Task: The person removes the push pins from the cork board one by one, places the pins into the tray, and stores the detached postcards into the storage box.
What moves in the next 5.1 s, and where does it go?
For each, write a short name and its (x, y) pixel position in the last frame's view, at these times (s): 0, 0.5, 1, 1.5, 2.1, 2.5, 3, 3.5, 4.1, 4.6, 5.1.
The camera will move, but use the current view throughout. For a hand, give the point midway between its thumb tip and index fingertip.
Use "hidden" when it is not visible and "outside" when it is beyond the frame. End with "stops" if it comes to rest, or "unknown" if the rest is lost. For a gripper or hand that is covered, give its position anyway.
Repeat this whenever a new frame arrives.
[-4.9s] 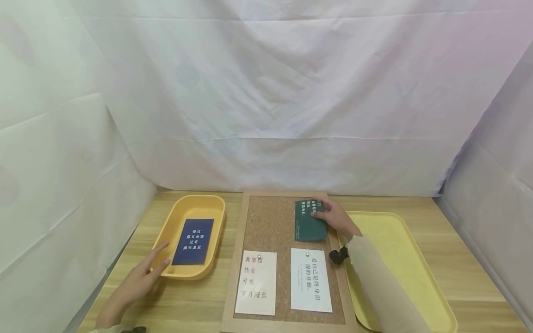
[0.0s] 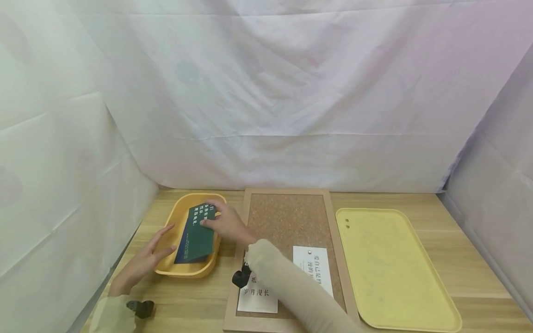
dark green postcard: hidden (196, 236) (196, 239) (196, 239) (196, 239) (196, 240) (193, 240) (193, 245) stops

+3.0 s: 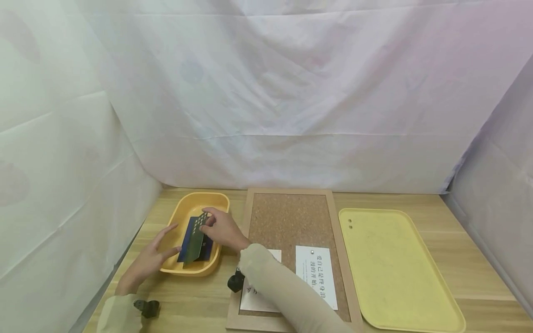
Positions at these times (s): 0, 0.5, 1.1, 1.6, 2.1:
right hand: (199, 220) (201, 221) (200, 223) (207, 223) (223, 225)

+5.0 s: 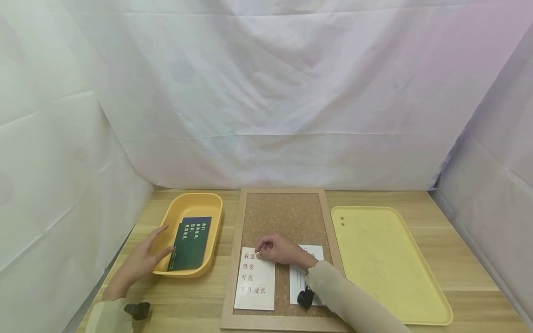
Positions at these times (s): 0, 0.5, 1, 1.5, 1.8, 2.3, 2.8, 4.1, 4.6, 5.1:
left hand: (168, 237) (171, 232) (197, 234) (216, 240) (224, 243) (238, 253) (251, 269) (257, 285) (257, 285) unknown

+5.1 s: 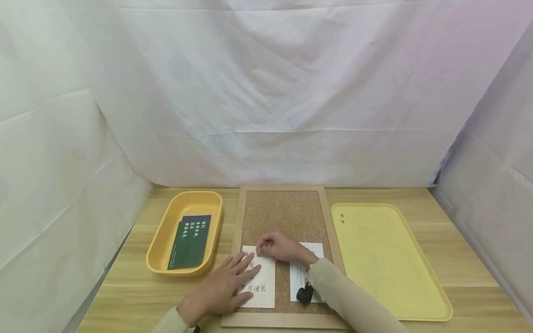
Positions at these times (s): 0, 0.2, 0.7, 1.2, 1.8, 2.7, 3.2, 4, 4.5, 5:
small metal push pin: (258, 251) (258, 250) (258, 249) (259, 247) (264, 243) (284, 239) (296, 236) (318, 232) (337, 228) (347, 224)
right hand: (259, 254) (259, 253) (258, 251) (259, 248) (264, 246) (288, 239) (298, 238) (321, 233) (340, 230) (350, 225)

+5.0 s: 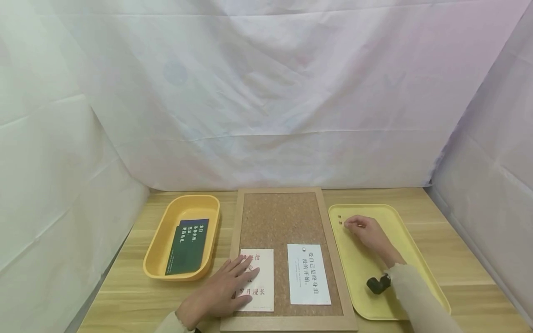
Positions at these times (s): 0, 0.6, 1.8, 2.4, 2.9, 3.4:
right hand: (348, 226) (349, 224) (349, 222) (334, 219) (304, 231) (277, 246)

